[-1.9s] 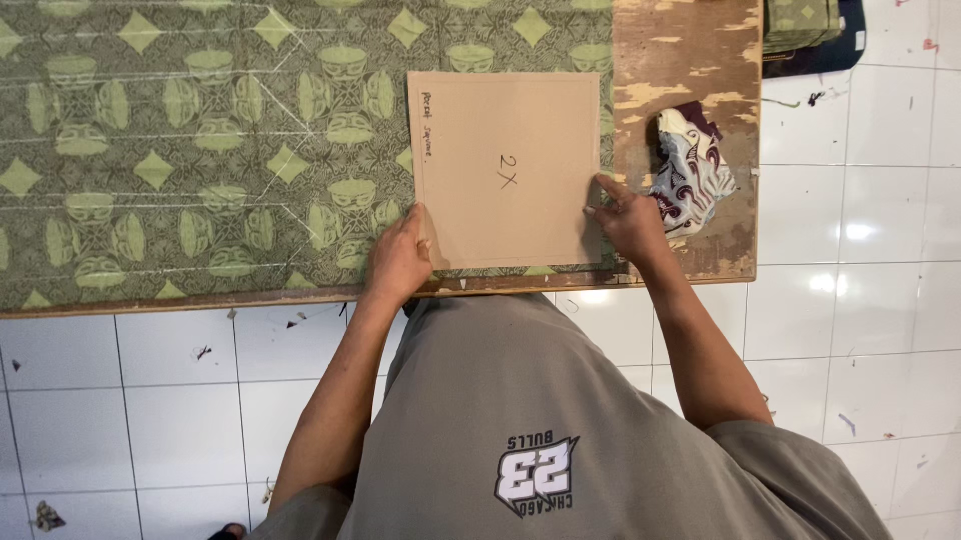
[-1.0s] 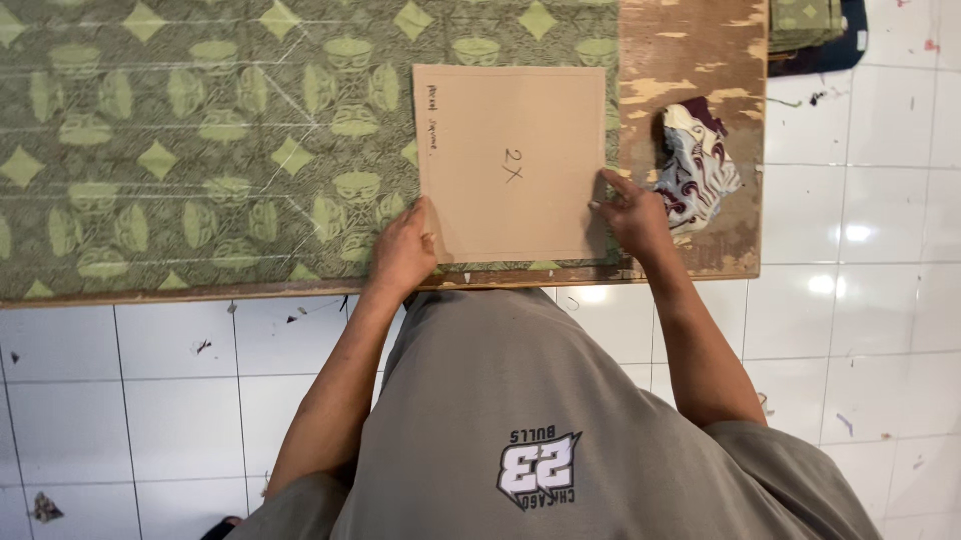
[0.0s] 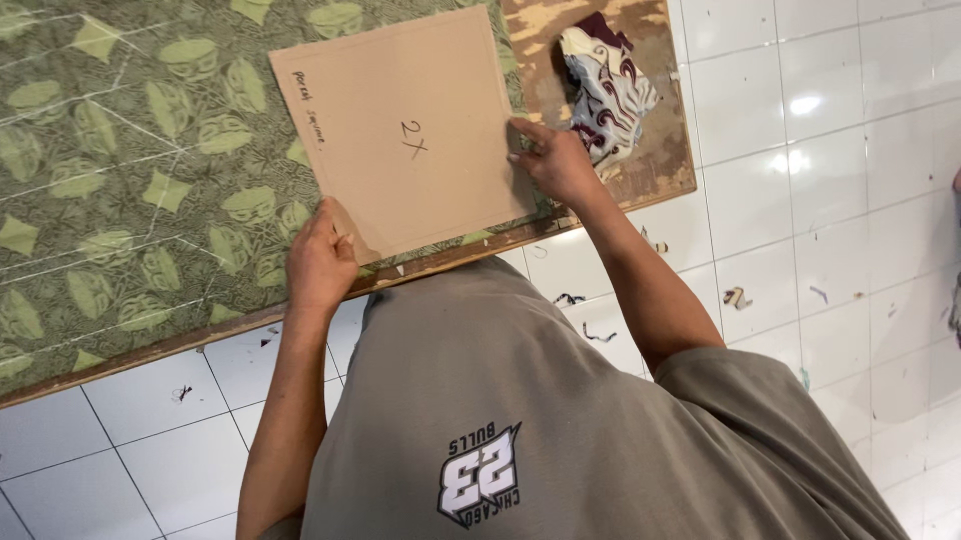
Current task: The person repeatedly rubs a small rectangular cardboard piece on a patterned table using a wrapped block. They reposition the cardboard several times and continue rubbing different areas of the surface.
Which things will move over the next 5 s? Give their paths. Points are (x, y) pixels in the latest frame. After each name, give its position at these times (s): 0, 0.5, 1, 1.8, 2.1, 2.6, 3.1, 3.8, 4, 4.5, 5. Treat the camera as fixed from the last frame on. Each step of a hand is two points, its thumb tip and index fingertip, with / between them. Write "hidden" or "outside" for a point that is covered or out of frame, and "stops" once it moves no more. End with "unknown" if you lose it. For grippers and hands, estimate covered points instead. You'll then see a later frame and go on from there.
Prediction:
left hand: (348, 238)/(324, 199) (346, 238)/(321, 202) (349, 239)/(324, 203) (353, 237)/(329, 205) (369, 237)/(330, 210) (378, 236)/(334, 209) (448, 209)/(421, 168) (468, 211)/(439, 166) (468, 208)/(440, 163) (466, 212)/(438, 164) (466, 210)/(428, 169)

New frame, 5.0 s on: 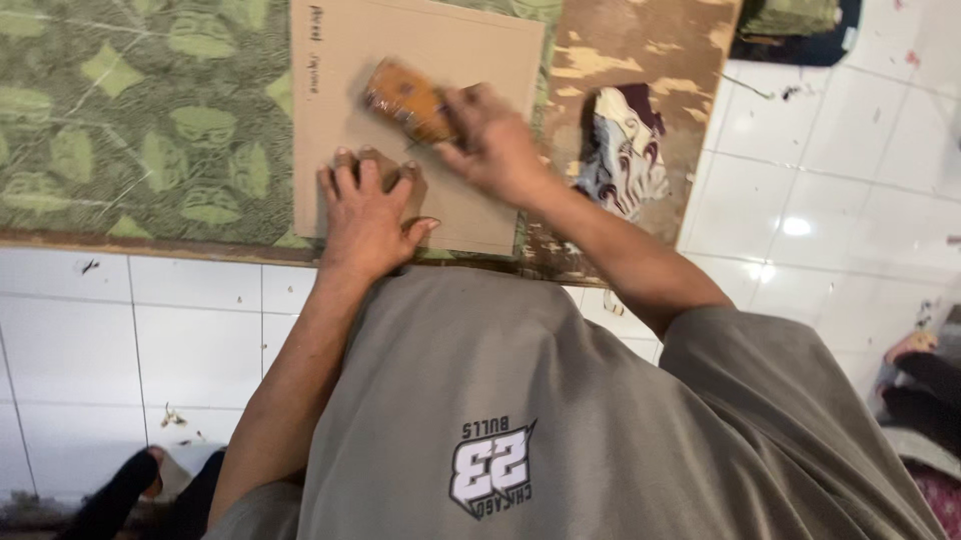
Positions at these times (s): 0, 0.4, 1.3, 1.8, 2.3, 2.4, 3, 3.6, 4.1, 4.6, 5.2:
orange plastic-wrapped block: (410, 102) (422, 129) (422, 129) (421, 130) (429, 126) (430, 130) (478, 167) (458, 175) (448, 171) stops
white tailor's chalk: hidden hidden (375, 233) (436, 121) (435, 98) (437, 104) (497, 151) (482, 162) (538, 168) (517, 232) (302, 78)
left hand: (433, 224)/(412, 166) (429, 225)/(406, 168) (304, 208)/(310, 173) (300, 212)/(305, 163) (309, 226)/(318, 165) (309, 226)/(319, 165) (308, 230)/(317, 163) (310, 231)/(312, 164) (313, 238)/(315, 167) (310, 243)/(312, 165) (303, 223)/(311, 166)
right hand: (442, 147)/(448, 84) (470, 182)/(488, 148) (377, 237)/(377, 224) (434, 138)/(424, 118) (417, 160)/(427, 97) (421, 161)/(425, 104) (464, 195)/(479, 152) (445, 203)/(460, 159) (515, 194)/(526, 168) (511, 239)/(521, 219) (304, 83)/(310, 70)

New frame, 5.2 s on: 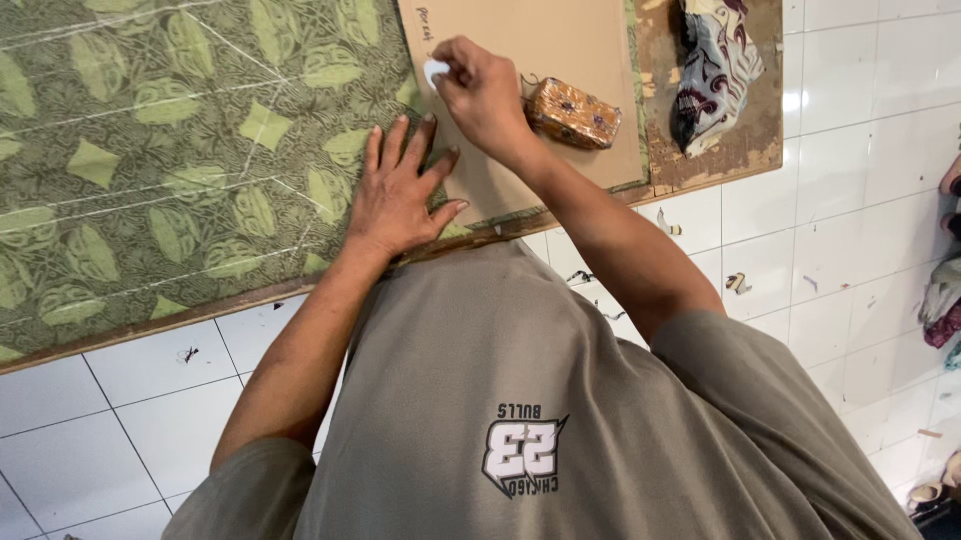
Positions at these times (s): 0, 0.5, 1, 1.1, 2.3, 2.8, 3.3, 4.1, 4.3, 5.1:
white tailor's chalk: (435, 71) (420, 61) outside (409, 18) (495, 203) hidden hidden hidden (688, 117) outside
left hand: (465, 206)/(454, 153) (461, 210)/(454, 154) (461, 212)/(454, 154) (462, 212)/(451, 156) (451, 174)/(434, 109) (454, 211)/(452, 150) (463, 215)/(449, 146) (467, 211)/(449, 150) (494, 144)/(477, 107) (605, 74)/(598, 14)
right hand: (439, 75)/(441, 60) (424, 56)/(426, 51) outside (422, 18)/(419, 15) (506, 211)/(493, 204) (487, 240)/(475, 228) (546, 217)/(550, 214) (703, 158)/(708, 164) (693, 122)/(701, 116) outside

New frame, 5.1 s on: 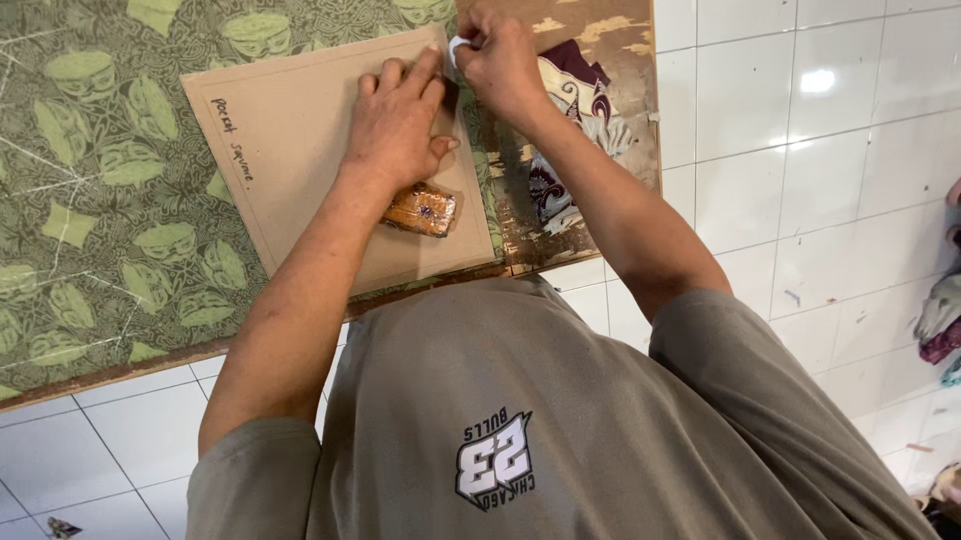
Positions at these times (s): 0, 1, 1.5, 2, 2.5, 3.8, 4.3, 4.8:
square brown cardboard template marked 2X: (345, 170) (345, 170) (345, 170) (345, 170) (345, 170) (351, 172) (322, 177) outside
orange plastic-wrapped block: (413, 208) (413, 208) (413, 208) (413, 208) (413, 208) (398, 198) (414, 190) (509, 111)
white tailor's chalk: (456, 50) (531, 135) (573, 183) (284, 63) hidden hidden hidden hidden
left hand: (448, 149)/(433, 87) (451, 165)/(441, 82) (431, 136)/(410, 85) (299, 134)/(256, 98) (298, 138)/(257, 91) (302, 212)/(235, 178) (249, 242)/(238, 239) (85, 6)/outside
right hand: (464, 47)/(465, 40) (515, 256)/(505, 264) (576, 184)/(575, 174) (286, 65)/(280, 52) (202, 70)/(183, 63) (409, 215)/(398, 178) (410, 218)/(401, 166) (493, 134)/(514, 66)

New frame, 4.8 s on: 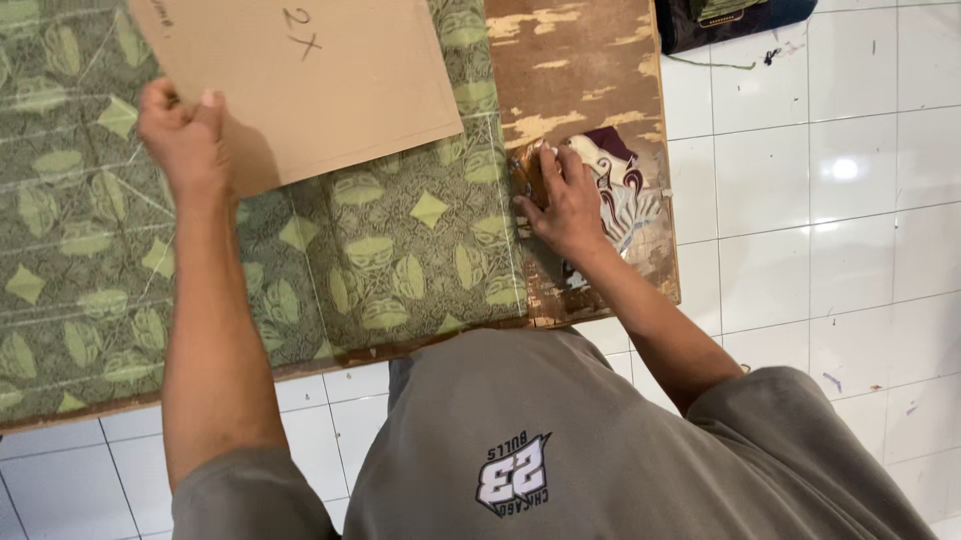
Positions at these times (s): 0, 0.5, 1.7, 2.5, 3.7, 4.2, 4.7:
square brown cardboard template marked 2X: (293, 52) (347, 14) (359, 25) (361, 18) (364, 34) (354, 15) (353, 10)
orange plastic-wrapped block: (536, 181) (542, 181) (542, 181) (542, 181) (542, 181) (542, 181) (517, 133)
white tailor's chalk: hidden hidden (511, 11) (511, 11) (512, 10) (520, 53) (529, 97)
left hand: (217, 94)/(195, 83) (273, 55)/(254, 36) (288, 79)/(259, 46) (344, 86)/(303, 52) (366, 80)/(332, 44) (406, 87)/(355, 33) (404, 89)/(353, 36)
right hand: (521, 200)/(542, 146) (483, 82)/(509, 19) (468, 84)/(500, 2) (469, 85)/outside (471, 85)/(498, 5) (502, 160)/(512, 88) (499, 164)/(511, 90)

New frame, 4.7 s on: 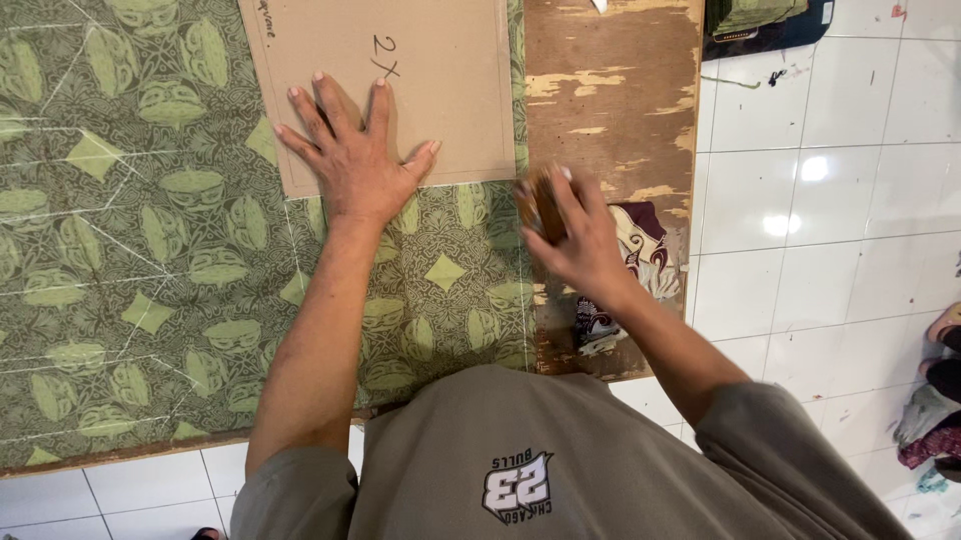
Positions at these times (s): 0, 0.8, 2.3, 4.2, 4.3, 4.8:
orange plastic-wrapped block: (547, 207) (397, 70) stops
white tailor's chalk: (565, 174) hidden outside (325, 275) (359, 248) outside
left hand: (430, 148)/(377, 84) (379, 152)/(349, 93) (313, 142)/(304, 102) (288, 81)/(274, 14) (290, 76)/(276, 1) (283, 22)/outside
right hand: (524, 236)/(547, 167) (355, 47)/(342, 17) outside (334, 274)/(330, 276) (365, 245)/(363, 248) outside

